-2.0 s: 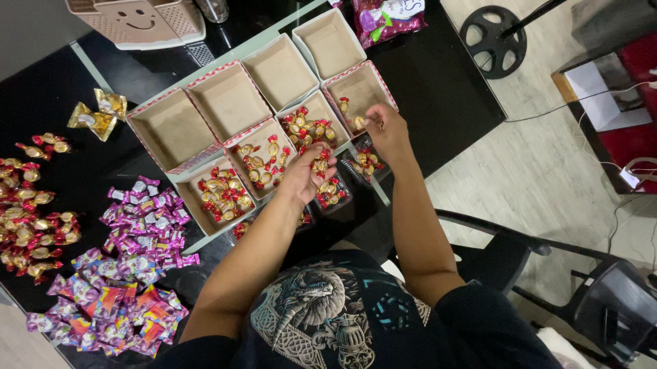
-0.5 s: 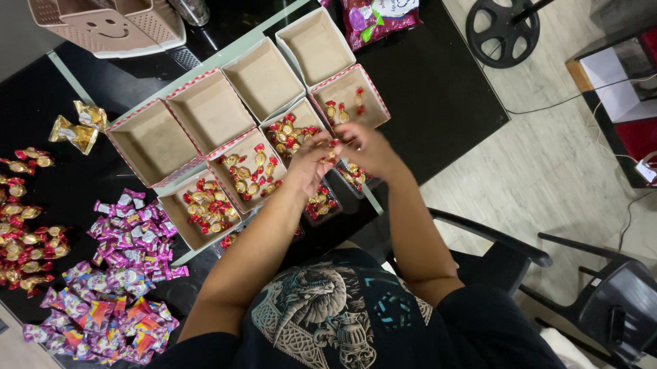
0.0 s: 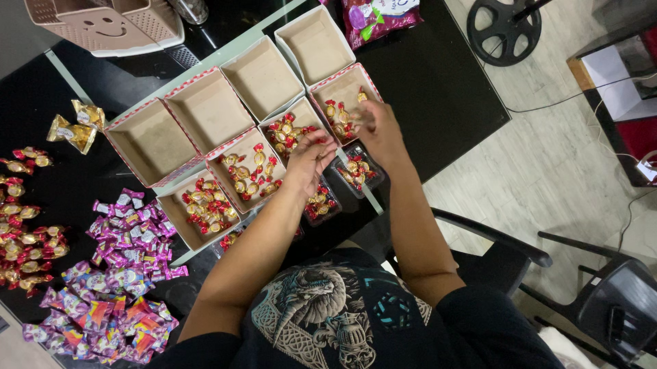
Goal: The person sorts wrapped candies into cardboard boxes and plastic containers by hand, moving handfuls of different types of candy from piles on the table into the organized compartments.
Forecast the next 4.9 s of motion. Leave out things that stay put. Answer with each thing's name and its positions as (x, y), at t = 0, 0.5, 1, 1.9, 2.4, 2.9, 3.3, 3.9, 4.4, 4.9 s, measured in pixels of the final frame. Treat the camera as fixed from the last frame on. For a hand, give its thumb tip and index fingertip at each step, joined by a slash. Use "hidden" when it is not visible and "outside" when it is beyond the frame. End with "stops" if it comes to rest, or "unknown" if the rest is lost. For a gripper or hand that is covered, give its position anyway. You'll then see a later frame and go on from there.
handful of gold and red candies: (345, 125) (337, 100) stops
left hand: (323, 145)/(323, 133) (326, 110)/(323, 98) (315, 170)/(318, 158) (319, 178)/(311, 157) (329, 184)/(327, 160) (297, 237)/(290, 224) (291, 232)/(289, 218) (267, 240)/(255, 230) (253, 251)/(251, 241) (258, 251)/(257, 241)
right hand: (358, 128)/(362, 105) (371, 126)/(379, 107) (362, 135)/(356, 121) (372, 139)/(373, 123) (371, 152)/(373, 150) (331, 173)/(330, 166) (313, 181)/(311, 170) (302, 188)/(301, 179) (284, 203)/(279, 194) (285, 202)/(280, 194)

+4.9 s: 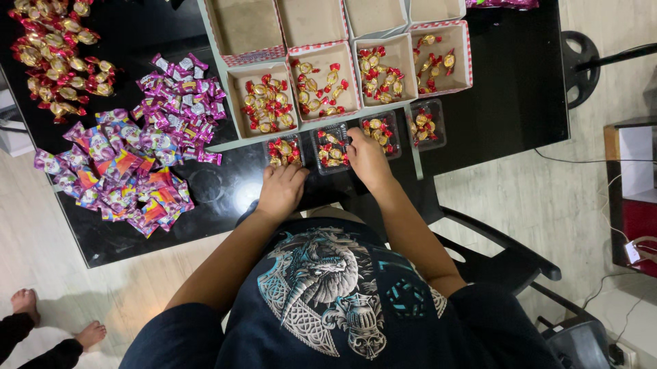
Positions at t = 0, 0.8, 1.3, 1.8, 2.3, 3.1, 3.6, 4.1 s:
left hand: (302, 182)/(307, 172) (316, 183)/(317, 165) (320, 182)/(321, 163) (327, 182)/(326, 160) (332, 180)/(330, 162) (330, 180)/(327, 163) (322, 161)/(316, 136) (319, 160)/(312, 137)
right hand: (348, 145)/(348, 135) (371, 147)/(374, 138) (407, 133)/(412, 125) (415, 142)/(418, 141) (408, 141)/(413, 136) (402, 146)/(407, 149) (435, 115)/(439, 94) (431, 106)/(433, 95)

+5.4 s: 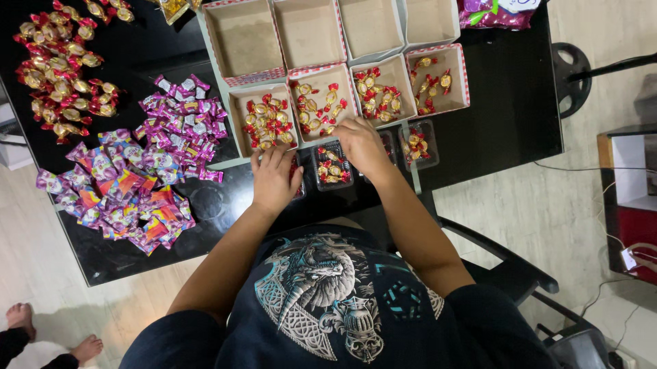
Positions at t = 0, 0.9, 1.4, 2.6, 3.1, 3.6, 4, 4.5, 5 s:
bunch of gold and red candies: hidden hidden (139, 104) (167, 89) (214, 87) (365, 115) (403, 125) (408, 129) (442, 109)
gold candy with red ends: hidden hidden hidden (117, 100) (131, 97) (162, 107) (292, 137) (328, 150) (346, 156)
left hand: (300, 170)/(293, 151) (259, 166)/(252, 149) (145, 145)/(99, 132) (159, 120)/(126, 93) (147, 110)/(143, 101) (164, 104)/(159, 100) (287, 124)/(288, 121) (325, 142)/(325, 136) (346, 146)/(345, 140)
right hand: (341, 138)/(335, 134) (317, 135)/(315, 114) (233, 146)/(222, 110) (178, 91)/(168, 81) (212, 101)/(219, 95) (359, 127)/(365, 108) (396, 134)/(401, 127) (405, 129)/(410, 123) (437, 102)/(445, 102)

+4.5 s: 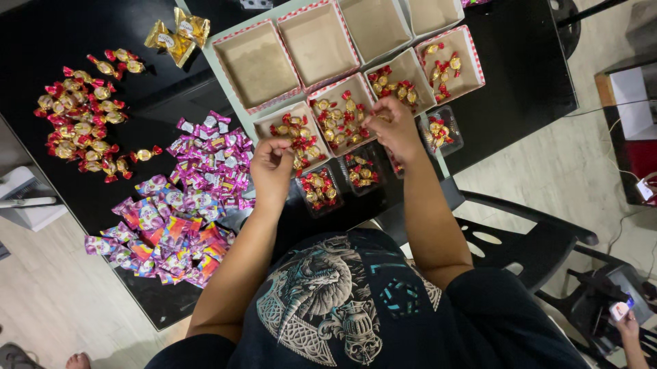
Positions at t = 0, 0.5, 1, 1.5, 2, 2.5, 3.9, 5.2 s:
bunch of gold and red candies: (374, 118) (407, 89) (413, 90) (406, 97) (379, 101) (379, 101) (379, 101) hidden
gold candy with red ends: (295, 158) (316, 159) (320, 155) (325, 153) (339, 152) (352, 134) (333, 148) hidden
gold candy with red ends: (144, 155) (144, 155) (144, 155) (144, 155) (144, 155) (144, 155) (144, 155) (124, 165)
left hand: (290, 150)/(288, 145) (314, 149)/(311, 143) (319, 145)/(316, 141) (322, 144)/(321, 139) (336, 141)/(334, 139) (360, 134)/(361, 126) (342, 145)/(341, 140) (152, 167)/(118, 154)
right hand: (369, 119)/(373, 111) (399, 83)/(407, 81) (405, 91)/(411, 83) (402, 108)/(407, 87) (451, 68)/(459, 58) (395, 142)/(392, 133) (413, 109)/(414, 103) (167, 158)/(152, 154)

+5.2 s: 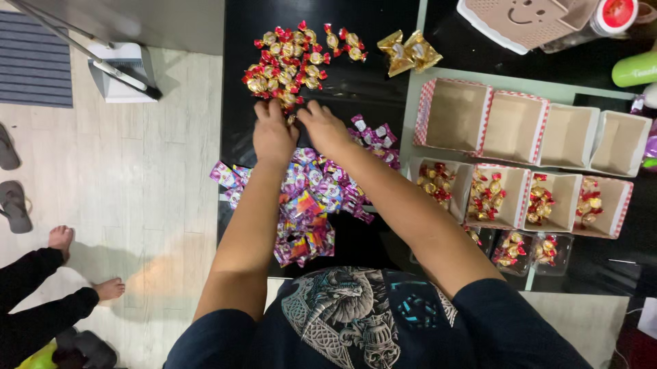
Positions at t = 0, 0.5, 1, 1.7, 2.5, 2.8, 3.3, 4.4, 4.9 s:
gold candy with red ends: (291, 119) (291, 111) (309, 112) (335, 107) (469, 218) (491, 231) (506, 232) hidden hidden
few gold and red candies: (288, 96) (297, 86) (309, 101) (424, 161) (506, 202) (478, 217) (487, 219) hidden hidden
left hand: (293, 128)/(277, 100) (290, 117)/(287, 100) (301, 118)/(300, 94) (316, 111)/(317, 101) (451, 210)/(448, 200) (466, 222)/(459, 215) (474, 216)/(473, 211) (476, 190)/(480, 168) (344, 151)/(339, 135)
right hand: (308, 126)/(300, 115) (299, 107)/(289, 99) (321, 100)/(316, 96) (411, 168)/(421, 152) (506, 211)/(523, 190) (477, 214)/(472, 209) (479, 220)/(482, 208) (516, 209)/(518, 203) (410, 166)/(412, 150)

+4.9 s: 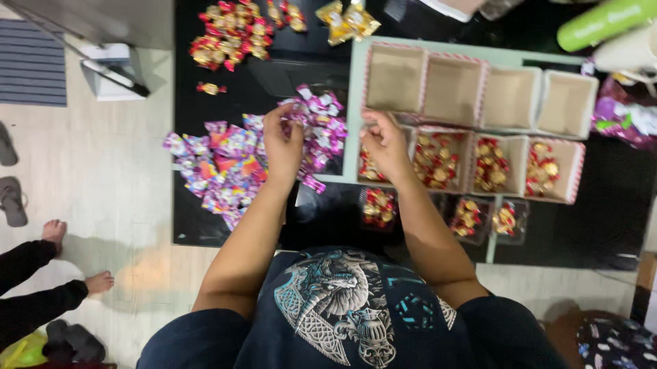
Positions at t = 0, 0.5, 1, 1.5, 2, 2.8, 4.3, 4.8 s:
pair of gold and red candies: (295, 16) (295, 16) (299, 35) (362, 125) (434, 167) hidden hidden hidden
gold candy with red ends: (210, 89) (210, 89) (210, 89) (210, 89) (210, 89) (210, 89) (227, 115) (244, 101)
small handful of gold and red candies: hidden (248, 43) (248, 43) (248, 43) (248, 43) (248, 43) (244, 57) (259, 55)
left hand: (298, 123)/(291, 107) (273, 104)/(261, 88) (284, 102)/(275, 88) (351, 126)/(351, 124) (411, 155)/(408, 153) (439, 174)/(444, 166) (238, 122)/(234, 111) (254, 105)/(254, 102)
right hand: (363, 133)/(363, 117) (310, 69)/(306, 41) (314, 54)/(305, 39) (353, 132)/(356, 126) (426, 172)/(429, 162) (507, 172)/(525, 160) (271, 86)/(257, 48) (287, 83)/(279, 70)

